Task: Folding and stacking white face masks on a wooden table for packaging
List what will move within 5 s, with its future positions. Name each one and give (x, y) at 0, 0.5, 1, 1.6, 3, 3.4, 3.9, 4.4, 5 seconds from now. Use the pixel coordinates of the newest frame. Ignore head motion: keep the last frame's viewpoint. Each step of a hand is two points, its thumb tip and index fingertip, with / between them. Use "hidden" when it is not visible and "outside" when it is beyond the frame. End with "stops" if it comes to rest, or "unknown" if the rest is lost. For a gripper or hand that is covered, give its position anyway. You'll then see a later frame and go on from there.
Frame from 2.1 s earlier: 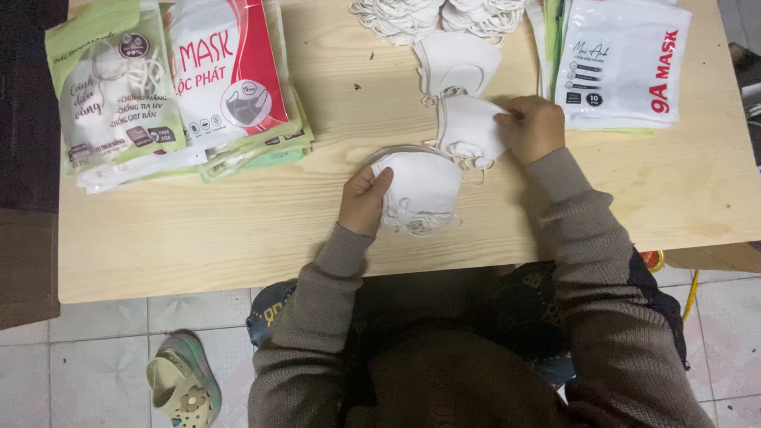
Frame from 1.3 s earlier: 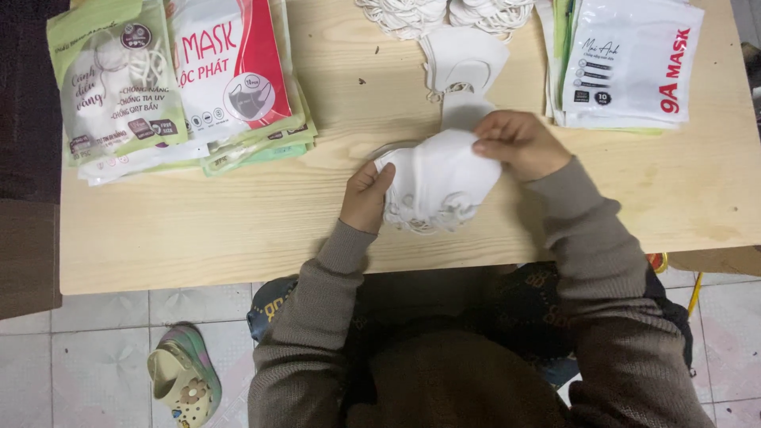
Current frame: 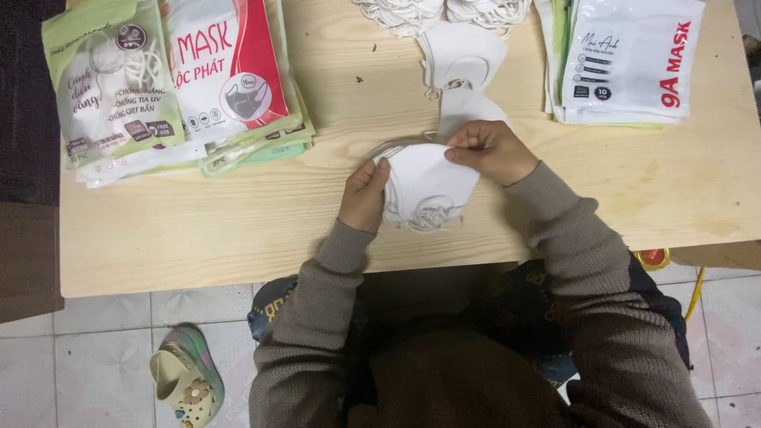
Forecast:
white face mask: (466, 109) (466, 109) (465, 119) (483, 121) hidden hidden hidden hidden hidden
white face mask: hidden hidden hidden hidden (463, 60) (487, 79) (489, 99) (466, 146) (428, 175)
left hand: (384, 159)/(396, 154) (390, 162)/(397, 156) (384, 166)/(373, 144) (395, 170)/(401, 160) (396, 168)/(396, 159) (394, 169)/(396, 158) (392, 168)/(397, 156) (382, 166)/(392, 153) (373, 165)/(392, 157)
right hand: (447, 156)/(448, 147) (472, 122)/(473, 115) (480, 124)/(497, 86) (500, 107)/(504, 103) (470, 71)/(497, 37) (501, 93)/(516, 56) (519, 90)/(519, 77) (485, 120)/(481, 116) (446, 153)/(442, 148)

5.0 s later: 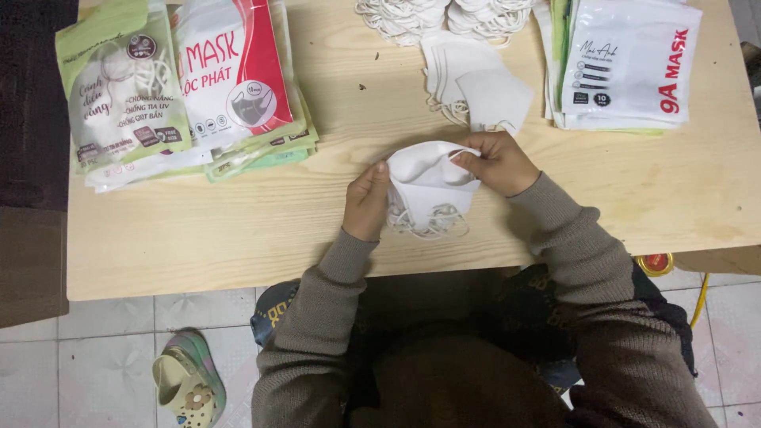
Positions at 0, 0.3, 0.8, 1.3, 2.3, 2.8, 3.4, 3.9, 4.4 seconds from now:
stack of white face masks: (428, 195) (429, 188) (436, 187) (437, 193) (437, 187) (434, 189) (382, 160) (408, 174) (428, 180)
thick bunch of white face masks: hidden hidden hidden hidden hidden hidden (431, 199) (466, 95) (472, 90)
white face mask: (496, 100) (496, 100) (488, 94) (483, 99) (446, 182) (438, 188) hidden hidden hidden
left hand: (379, 166)/(397, 159) (382, 166)/(391, 153) (391, 166)/(399, 152) (404, 173)/(407, 158) (396, 162)/(407, 163) (401, 165)/(408, 174) (331, 157)/(337, 139) (365, 163)/(368, 143) (399, 162)/(396, 177)
right hand: (450, 154)/(447, 149) (460, 168)/(456, 138) (490, 118)/(515, 64) (484, 122)/(509, 54) (437, 180)/(439, 166) (432, 179)/(446, 167) (411, 194)/(413, 134) (471, 101)/(481, 54) (480, 90)/(489, 77)

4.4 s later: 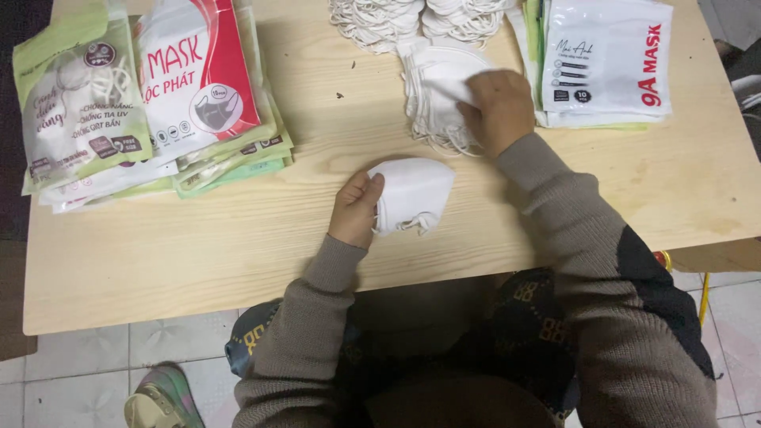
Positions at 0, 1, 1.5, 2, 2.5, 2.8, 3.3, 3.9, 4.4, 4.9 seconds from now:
white face mask: hidden hidden (456, 98) (456, 102) (436, 161) (420, 176) (414, 180) (417, 187) hidden hidden
left hand: (380, 176)/(377, 192) (390, 173)/(398, 167) (385, 179)/(393, 166) (383, 180)/(390, 167) (372, 170)/(377, 161) (369, 167)/(377, 159) (372, 170)/(380, 162) (372, 166)/(383, 163) (381, 177)/(390, 167) (382, 178)/(389, 165)
right hand: (459, 100)/(467, 86) (411, 182)/(419, 179) (459, 118)/(485, 73) (477, 98)/(480, 87) (450, 145)/(448, 123) (431, 163)/(431, 145) (435, 153)/(435, 145) (433, 159)/(434, 155) (464, 108)/(462, 106) (482, 103)/(489, 91)

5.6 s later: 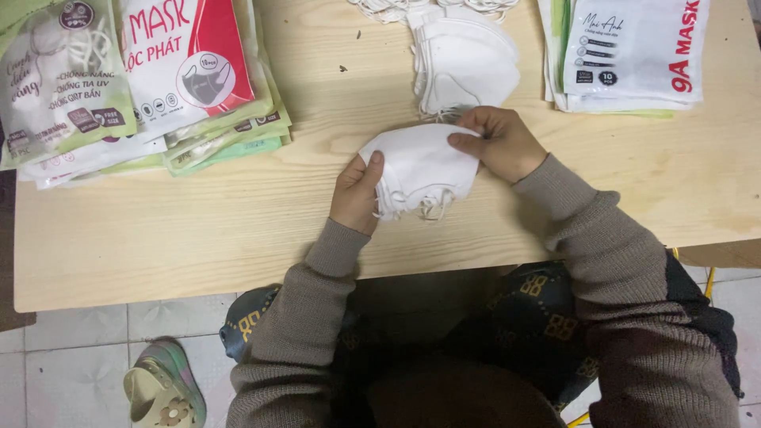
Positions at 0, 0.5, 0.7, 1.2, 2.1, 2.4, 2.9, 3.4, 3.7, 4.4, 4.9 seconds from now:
white face mask: (472, 71) (472, 71) (472, 71) (471, 77) (447, 124) (418, 170) hidden hidden hidden hidden hidden
white face mask: hidden hidden hidden hidden hidden (466, 82) (466, 82) (468, 84) (473, 97) (424, 173) hidden
left hand: (379, 148)/(388, 143) (380, 150)/(385, 139) (380, 156)/(385, 140) (389, 166)/(370, 127) (381, 153)/(389, 148) (376, 143)/(387, 145) (380, 155)/(389, 153) (380, 155)/(382, 178) (377, 154)/(389, 159) (384, 153)/(392, 149) (383, 155)/(390, 148)
right hand: (455, 135)/(458, 130) (455, 117)/(459, 115) (479, 84)/(497, 62) (495, 79)/(503, 65) (474, 108)/(484, 102) (439, 145)/(442, 136) (473, 102)/(498, 62) (505, 70)/(509, 71) (505, 66)/(516, 68) (438, 144)/(443, 138) (477, 106)/(495, 61)

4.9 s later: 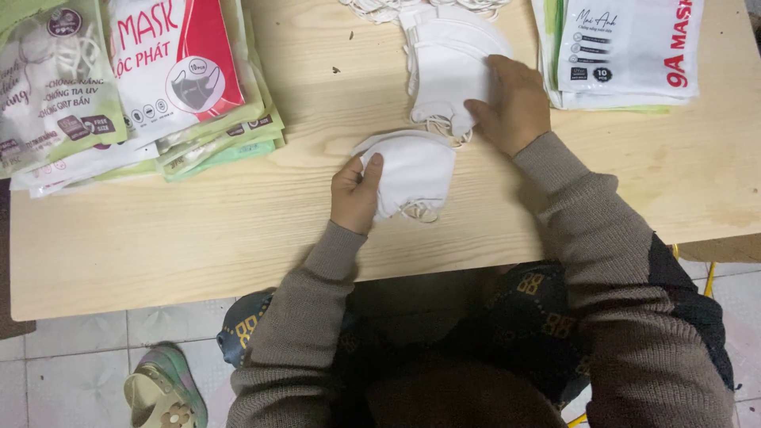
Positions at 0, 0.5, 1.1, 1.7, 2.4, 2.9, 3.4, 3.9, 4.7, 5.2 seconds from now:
white face mask: (455, 78) (463, 82) (425, 145) (413, 160) (418, 164) hidden hidden hidden hidden hidden
white face mask: hidden hidden hidden hidden (456, 70) (456, 70) (455, 78) (426, 126) hidden hidden
left hand: (378, 156)/(385, 148) (369, 157)/(368, 136) (361, 151)/(373, 135) (363, 146)/(375, 136) (361, 151)/(373, 137) (371, 155)/(379, 140) (369, 156)/(375, 142) (362, 156)/(367, 142) (367, 155)/(373, 140) (371, 157)/(376, 142)
right hand: (471, 104)/(489, 59) (491, 72)/(497, 69) (458, 124)/(455, 117) (435, 141)/(434, 127) (447, 131)/(447, 130) (460, 96)/(458, 80) (464, 98)/(471, 73) (448, 136)/(442, 104) (457, 90)/(454, 78) (470, 84)/(506, 21)

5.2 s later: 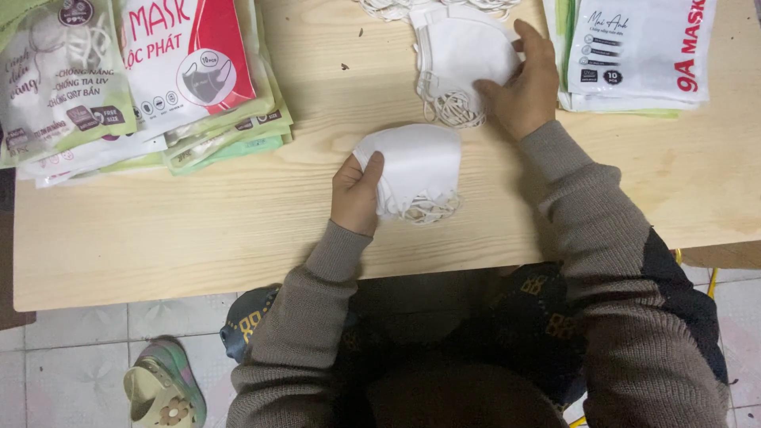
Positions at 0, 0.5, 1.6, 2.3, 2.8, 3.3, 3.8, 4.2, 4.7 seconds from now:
white face mask: (472, 59) (459, 90) hidden hidden hidden hidden hidden hidden hidden
white face mask: hidden hidden (468, 61) (471, 72) (424, 174) hidden hidden hidden hidden
white face mask: hidden hidden hidden hidden (464, 64) (464, 64) (463, 65) (477, 126) (429, 171)
left hand: (379, 155)/(384, 140) (376, 155)/(381, 139) (382, 156)/(384, 141) (388, 165)/(394, 152) (375, 148)/(382, 147) (393, 157)/(393, 154) (388, 161)/(389, 150) (373, 156)/(371, 135) (365, 152)/(381, 140)
right hand: (480, 84)/(518, 21) (485, 99)/(489, 79) (474, 88)/(516, 26) (504, 56)/(516, 55) (446, 150)/(445, 144) (463, 79)/(497, 26) (487, 48)/(495, 40) (500, 108)/(502, 80) (449, 145)/(447, 123)

